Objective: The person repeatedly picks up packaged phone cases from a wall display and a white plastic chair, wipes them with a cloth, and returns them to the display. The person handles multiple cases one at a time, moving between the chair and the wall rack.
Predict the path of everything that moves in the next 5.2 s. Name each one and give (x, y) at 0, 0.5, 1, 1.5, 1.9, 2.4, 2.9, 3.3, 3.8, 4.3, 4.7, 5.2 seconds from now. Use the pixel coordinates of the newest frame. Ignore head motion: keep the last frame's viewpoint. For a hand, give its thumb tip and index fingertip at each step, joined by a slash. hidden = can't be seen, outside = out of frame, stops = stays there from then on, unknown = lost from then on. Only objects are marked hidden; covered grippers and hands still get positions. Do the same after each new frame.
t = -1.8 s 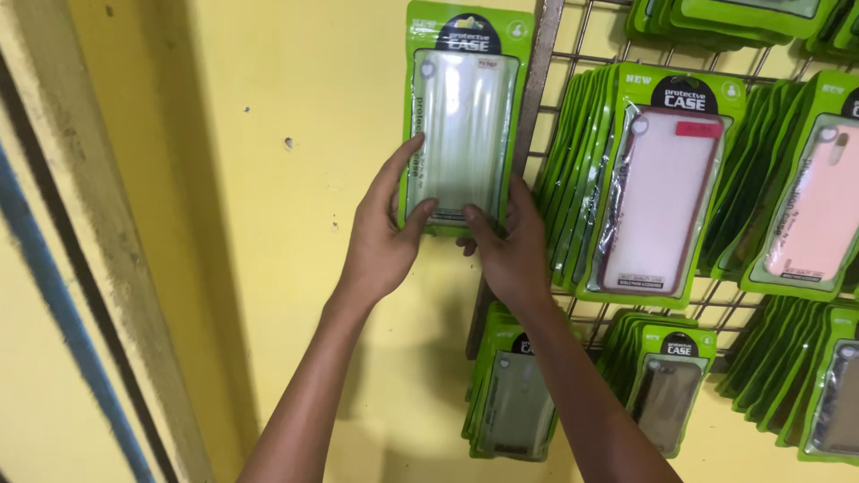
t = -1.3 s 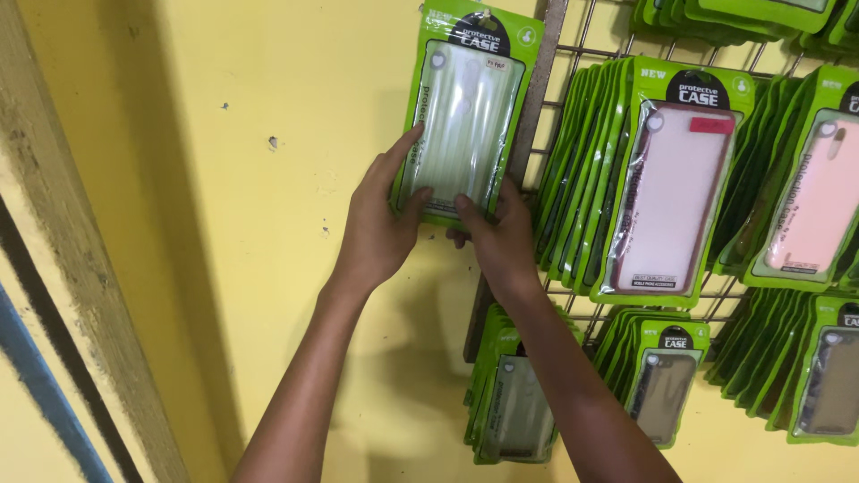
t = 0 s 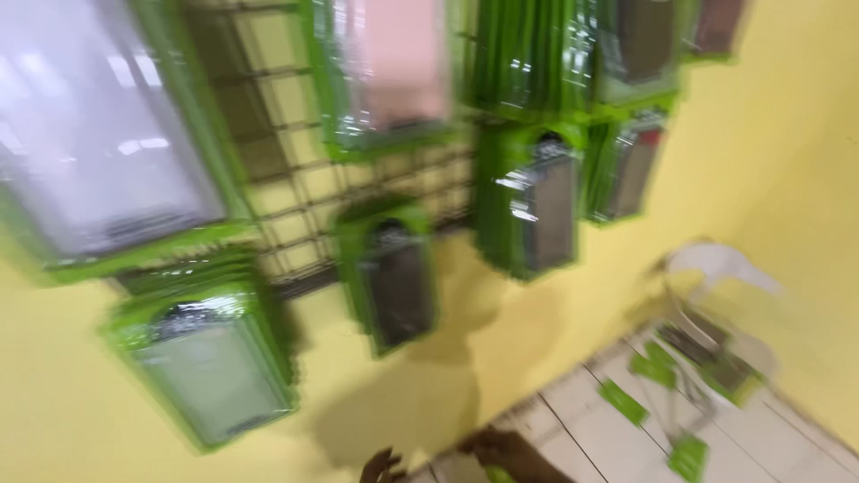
grey phone case in green packet: hidden (676, 338) (676, 338) (676, 338) (676, 338) (675, 353) (776, 329) outside outside outside outside outside
grey cloth: hidden (697, 336) (697, 336) (697, 336) (689, 348) (721, 353) (818, 290) outside outside outside outside outside
left hand: (393, 460)/(390, 446) (587, 407)/(591, 400) (702, 339)/(705, 339) (717, 361)/(709, 356) (683, 368)/(659, 363) (677, 374)/(653, 372) (784, 351)/(730, 345) outside/(848, 338) (836, 340)/(812, 320) outside/(848, 301) outside (843, 347)/(810, 320)
right hand: (476, 454)/(466, 452) (686, 428)/(666, 420) (813, 373)/(798, 371) (761, 366)/(754, 358) (705, 366)/(701, 345) (734, 361)/(717, 360) (820, 308)/(806, 303) outside/(846, 289) outside outside outside outside

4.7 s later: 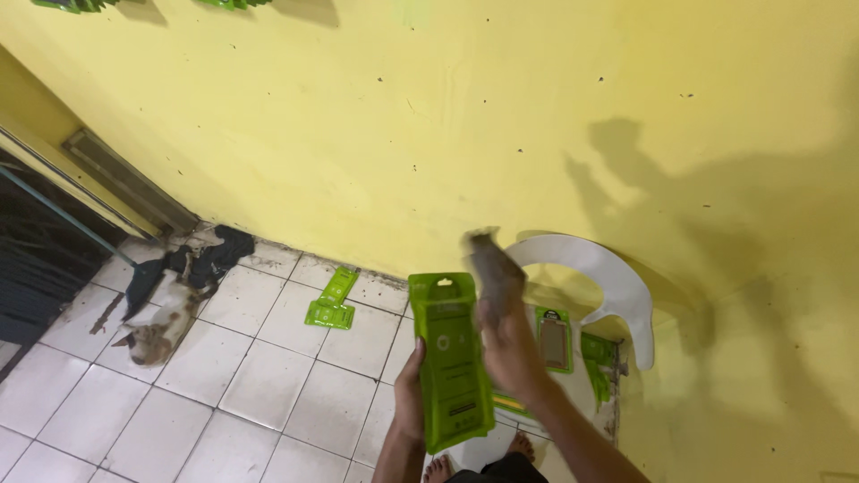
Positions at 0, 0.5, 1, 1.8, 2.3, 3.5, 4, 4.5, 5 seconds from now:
grey phone case in green packet: (451, 360) (383, 311) (413, 319) (455, 363) (470, 358) outside outside outside outside
grey cloth: (494, 272) (395, 362) (484, 340) (512, 363) (497, 340) (534, 375) stops
left hand: (420, 341)/(458, 325) (345, 297)/(388, 278) (396, 318)/(390, 299) (436, 370)/(441, 362) (454, 383)/(458, 381) outside outside outside outside
right hand: (489, 308)/(481, 265) (402, 410)/(387, 350) (472, 341)/(472, 342) (514, 362)/(521, 361) (502, 353)/(506, 338) (157, 440)/(164, 457) (36, 350)/(57, 365) outside/(14, 221) outside

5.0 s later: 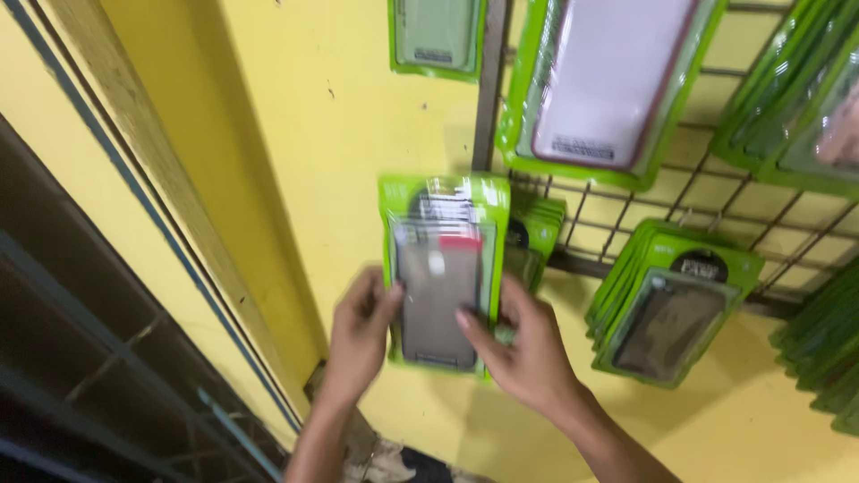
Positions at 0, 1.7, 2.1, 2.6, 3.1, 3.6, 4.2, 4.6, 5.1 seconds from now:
left hand: (401, 289)/(408, 287) (417, 317)/(419, 311) (382, 319)/(380, 307) outside outside outside outside outside outside
right hand: (467, 321)/(472, 289) (389, 294)/(405, 225) (507, 405)/(523, 354) outside outside outside outside outside outside

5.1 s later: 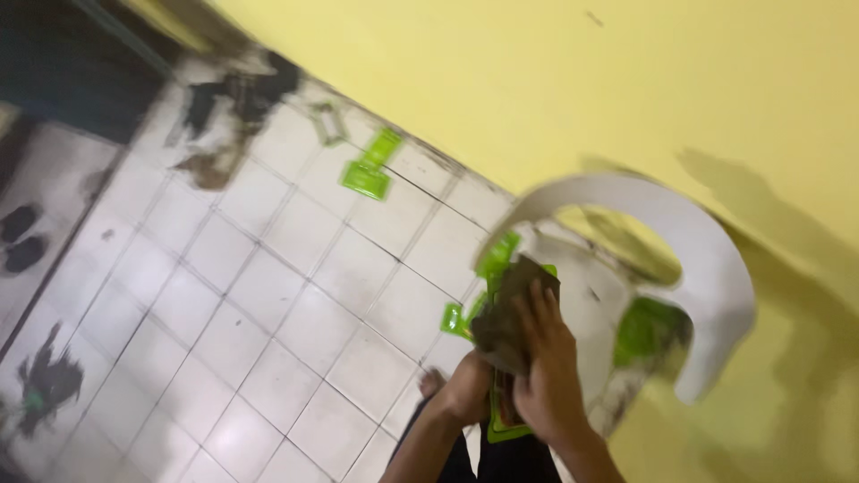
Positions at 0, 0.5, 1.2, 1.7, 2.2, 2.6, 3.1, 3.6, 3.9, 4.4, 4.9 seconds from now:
red-edged phone case in green packet: (510, 369) (253, 383) (297, 430) (236, 443) (233, 417) (279, 385) (420, 336) (393, 378) (301, 420) (145, 407) outside
grey cloth: (513, 315) (297, 476) (263, 388) outside (292, 419) (370, 329) (507, 275) (507, 290) stops
left hand: (503, 337)/(518, 320) (188, 400)/(229, 351) (244, 444)/(286, 397) (190, 472)/(211, 407) (198, 443)/(187, 439) (258, 396)/(241, 381) (405, 339)/(399, 324) (365, 383)/(361, 357) (260, 435)/(266, 402) (106, 430)/(126, 408) outside
right hand: (526, 362)/(521, 309) outside (273, 427)/(267, 385) outside (299, 439)/(299, 417) (359, 341)/(372, 337) (503, 274)/(513, 261) (389, 355)/(402, 358) (304, 391)/(334, 403) (129, 388)/(163, 397) outside

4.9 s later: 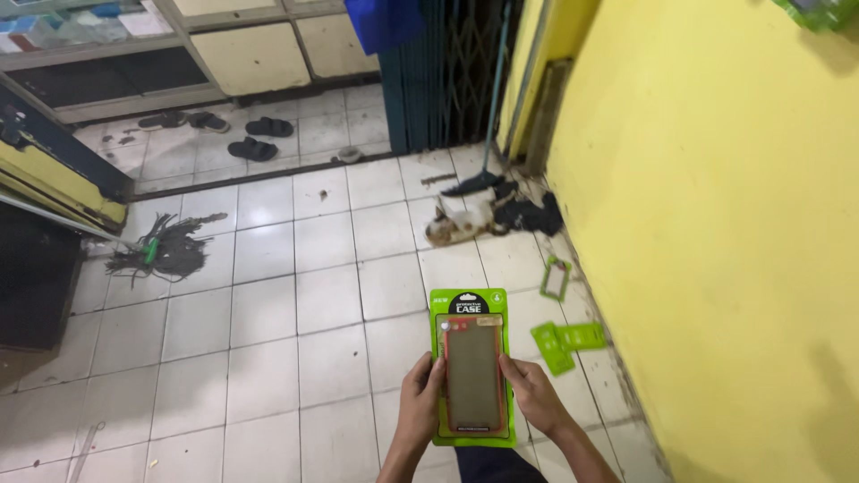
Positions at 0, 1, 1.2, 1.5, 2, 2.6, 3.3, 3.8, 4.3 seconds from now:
red-edged phone case in green packet: (471, 368) (558, 79) outside outside outside outside hidden hidden hidden
left hand: (442, 359)/(451, 369) (536, 74)/(545, 71) outside outside outside outside (549, 171)/(564, 178) (622, 374)/(631, 390) outside
right hand: (503, 359)/(481, 369) (544, 120)/(558, 112) (651, 9)/outside outside outside outside (556, 226)/(569, 226) (596, 439)/(609, 444) outside

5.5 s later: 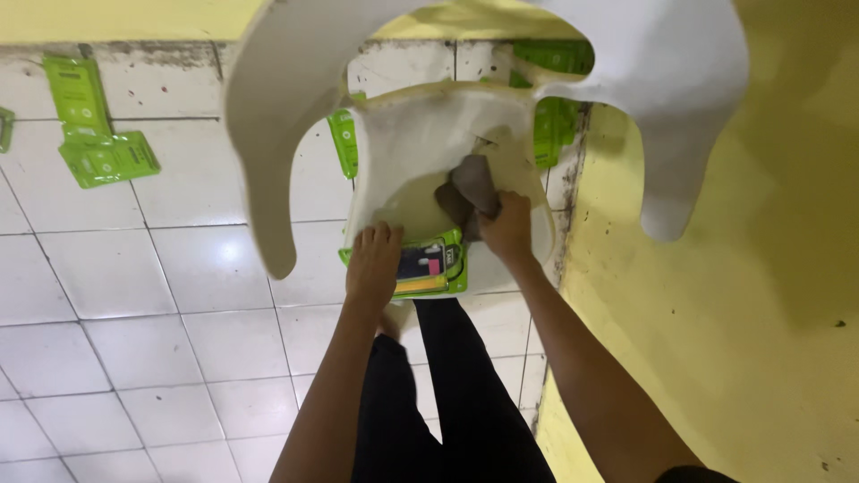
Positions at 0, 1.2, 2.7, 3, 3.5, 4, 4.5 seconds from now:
black phone case in green packet: (409, 260) outside outside outside outside outside outside
grey cloth: (468, 193) outside (344, 422) (411, 274) (399, 258) stops
left hand: (387, 260)/(399, 226) outside outside outside/(172, 475) outside outside outside
right hand: (481, 210)/(498, 192) outside outside/(321, 470) (393, 298)/(402, 275) (286, 442)/(305, 414) outside outside

